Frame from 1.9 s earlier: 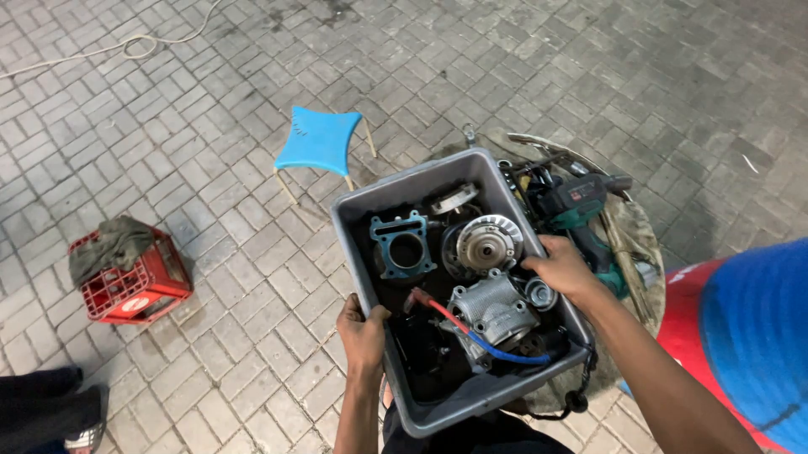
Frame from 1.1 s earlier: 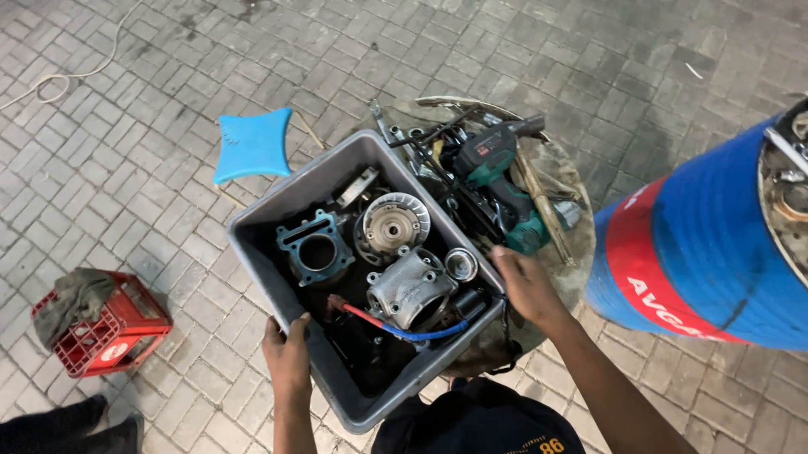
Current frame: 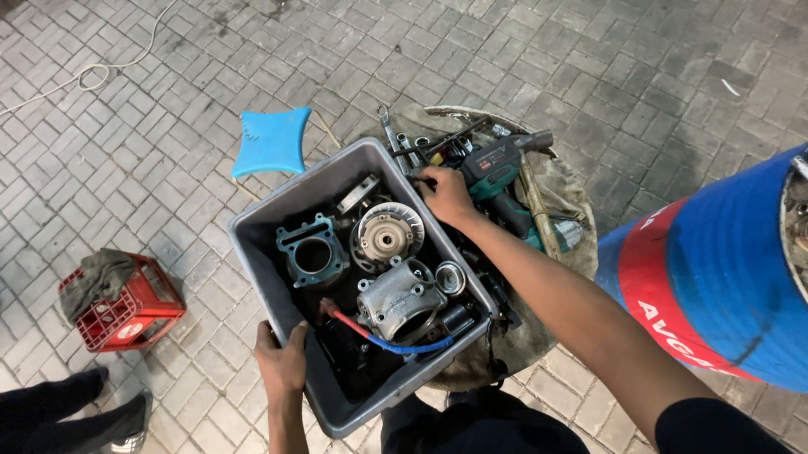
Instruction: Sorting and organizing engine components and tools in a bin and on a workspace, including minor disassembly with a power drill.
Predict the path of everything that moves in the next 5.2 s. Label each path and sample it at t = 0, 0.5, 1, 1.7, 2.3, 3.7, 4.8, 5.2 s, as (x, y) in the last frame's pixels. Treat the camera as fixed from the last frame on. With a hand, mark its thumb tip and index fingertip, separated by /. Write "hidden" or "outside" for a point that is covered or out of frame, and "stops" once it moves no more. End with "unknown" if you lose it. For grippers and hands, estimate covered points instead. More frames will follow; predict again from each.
green cordless impact wrench: (508, 204) (508, 204) (508, 204) (508, 204) (508, 204) (508, 204) (514, 219) (527, 236)
wooden-handled hammer: (535, 195) (535, 195) (535, 195) (535, 195) (535, 195) (535, 195) (593, 181) (616, 160)
left hand: (300, 324)/(291, 334) (303, 319)/(295, 317) (304, 323)/(286, 326) (475, 363)/(474, 354) (517, 341)/(499, 303) (528, 316)/(510, 311) (566, 237)/(516, 265) (559, 242)/(542, 259)
right hand: (417, 183)/(412, 180) (412, 178)/(410, 180) (408, 176)/(408, 177) (517, 348)/(512, 313) (551, 319)/(541, 299) (495, 289)/(502, 272) (576, 180)/(571, 176) (612, 170)/(602, 168)

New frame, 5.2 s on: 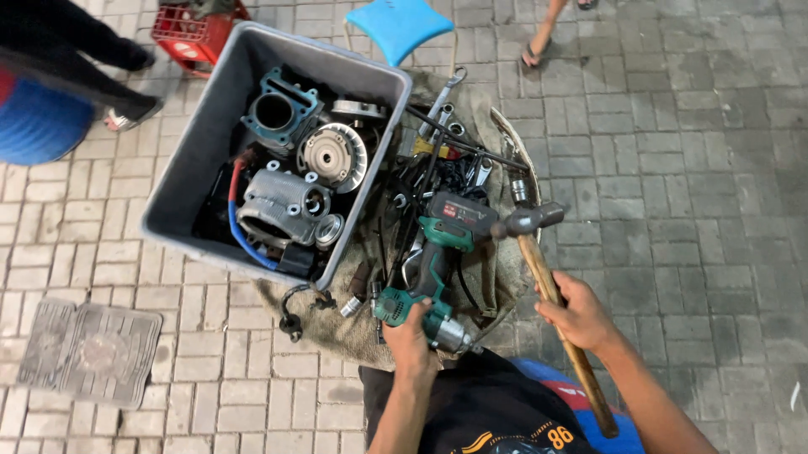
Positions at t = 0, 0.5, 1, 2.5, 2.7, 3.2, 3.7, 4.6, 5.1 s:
green cordless impact wrench: (432, 275) (352, 353) (352, 385) (350, 360) (354, 359) (359, 355) (356, 327) (452, 305) (473, 252)
wooden-handled hammer: (555, 303) (553, 296) (537, 311) (483, 294) stops
black bundled cable part: (477, 174) (477, 174) (477, 174) (477, 174) (477, 174) hidden hidden (460, 171) (551, 178)
short black cable with connector: (486, 277) (486, 277) (486, 277) (486, 277) (452, 246) (262, 195) (259, 169) (255, 145) (255, 145)
left hand: (429, 300)/(409, 297) (347, 399)/(319, 388) (343, 438)/(306, 432) (342, 411)/(312, 403) (348, 411)/(318, 405) (349, 410)/(328, 405) (319, 385)/(291, 364) (456, 345)/(417, 332) (464, 280)/(439, 263)
right hand: (537, 304)/(536, 295) (574, 317)/(580, 306) (535, 330)/(531, 320) (456, 284)/(456, 286) (464, 262)/(454, 266) (297, 137)/(291, 138) (147, 173)/(116, 142) (447, 193)/(449, 186) (541, 173)/(542, 163)

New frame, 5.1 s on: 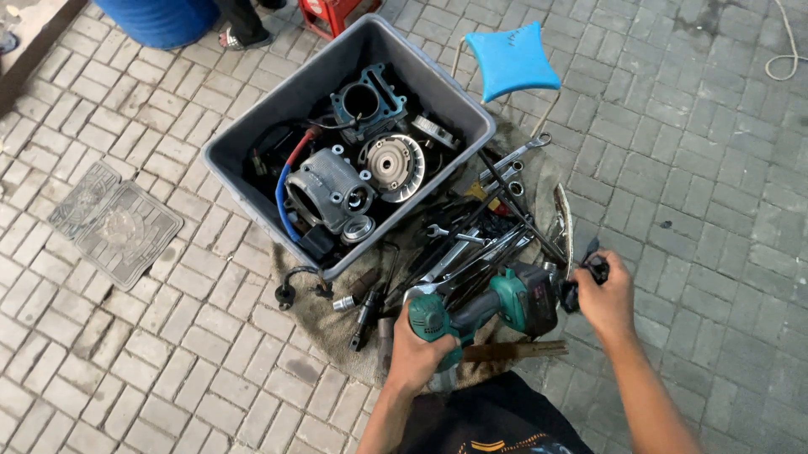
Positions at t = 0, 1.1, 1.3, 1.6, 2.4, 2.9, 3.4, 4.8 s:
paintbrush with yellow and red handle: (480, 193) (480, 193) (480, 193) (466, 201) (328, 305) (349, 265) stops
black bundled cable part: (583, 280) (520, 205) (518, 205) (519, 205) (513, 209) (513, 211) (452, 213) (259, 350)
left hand: (456, 338)/(440, 311) (491, 230)/(457, 214) (487, 170)/(449, 185) (456, 199)/(442, 205) (307, 346)/(288, 351) (328, 299)/(315, 306) (367, 312)/(355, 310) (258, 351)/(249, 341)
right hand: (576, 272)/(581, 263) (515, 212)/(517, 197) (514, 216)/(516, 195) (516, 211)/(515, 195) (511, 217)/(514, 199) (510, 216)/(519, 195) (483, 209)/(480, 176) (457, 267)/(453, 258)

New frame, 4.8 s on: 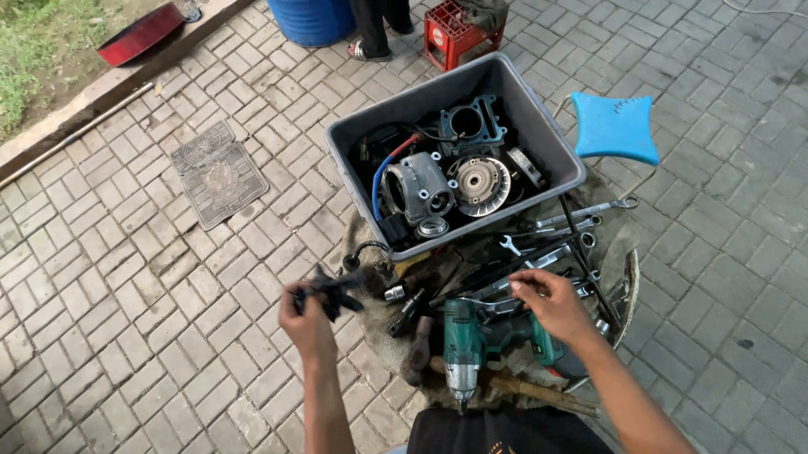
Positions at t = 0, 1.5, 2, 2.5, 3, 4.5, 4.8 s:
green cordless impact wrench: (508, 333) (609, 304) (652, 305) (681, 339) (571, 346) (560, 323) (560, 323)
black bundled cable part: (326, 295) (373, 266) stops
silver combination wrench: hidden hidden (516, 295) (531, 291) (526, 283) (506, 292) (559, 298)
left hand: (321, 298)/(318, 286) (508, 330)/(509, 305) (515, 332)/(516, 301) (526, 297)/(521, 291) (534, 289)/(528, 288) (465, 241)/(486, 264) (510, 246)/(535, 282)
right hand: (514, 287)/(512, 279) (596, 322)/(604, 299) (619, 307)/(636, 301) (634, 339)/(651, 339) (579, 359)/(566, 337) (546, 328)/(541, 299) (568, 304)/(555, 322)

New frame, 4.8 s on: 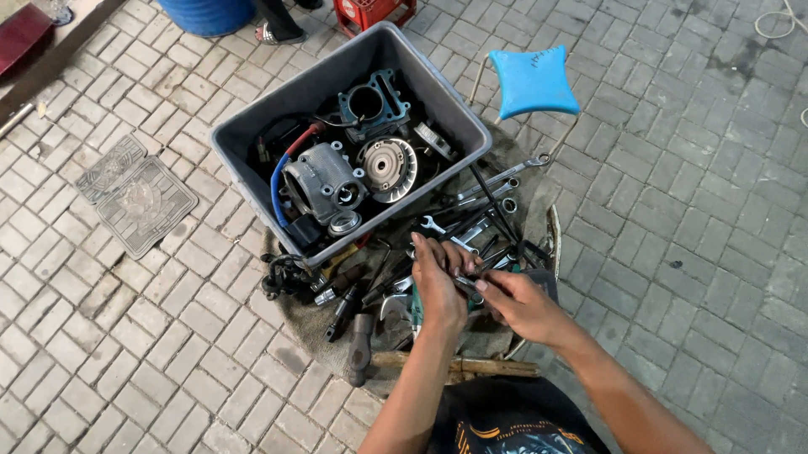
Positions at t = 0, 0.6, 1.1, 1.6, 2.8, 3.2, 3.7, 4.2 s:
silver combination wrench: (465, 280) (501, 215) (478, 175) (483, 165) (462, 182) (475, 177) stops
left hand: (410, 235)/(440, 268) (488, 231)/(485, 230) (447, 259)/(447, 260) (442, 262)/(445, 263) (443, 273)/(443, 270) (446, 269)/(445, 268) stops
right hand: (480, 281)/(472, 301) (526, 229)/(527, 240) (490, 175)/(500, 170) (497, 159)/(502, 157) (482, 179)/(473, 177) (465, 185)/(472, 186) (439, 228)/(439, 224) (431, 211)/(431, 210)

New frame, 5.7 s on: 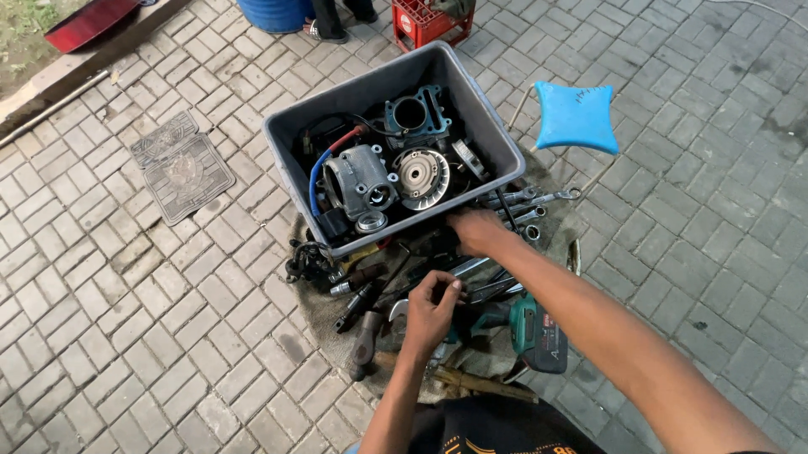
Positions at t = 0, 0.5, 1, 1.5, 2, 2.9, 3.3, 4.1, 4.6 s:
set of hex keys: (457, 230) (459, 238) (482, 285) (488, 299) (494, 288) (486, 264) (491, 276) (487, 281) (460, 271)
long dark hex key: (400, 262) (392, 260) (416, 265) (421, 267) (435, 273) (461, 258) (468, 267) (444, 258) (501, 309)
left hand: (454, 280)/(458, 281) (403, 276)/(399, 277) (409, 272)/(403, 271) (429, 279)/(440, 278) (447, 291)/(459, 284) (481, 281)/(479, 258) (474, 292)/(466, 285) (440, 258)/(450, 299) (511, 318)/(491, 332)
right hand: (457, 248)/(448, 222) (464, 243)/(455, 225) (463, 276)/(460, 266) (466, 294)/(468, 287) (476, 287)/(486, 284) (474, 256)/(482, 268) (482, 273)/(481, 270) (476, 283)/(478, 275) (465, 285)/(465, 265)

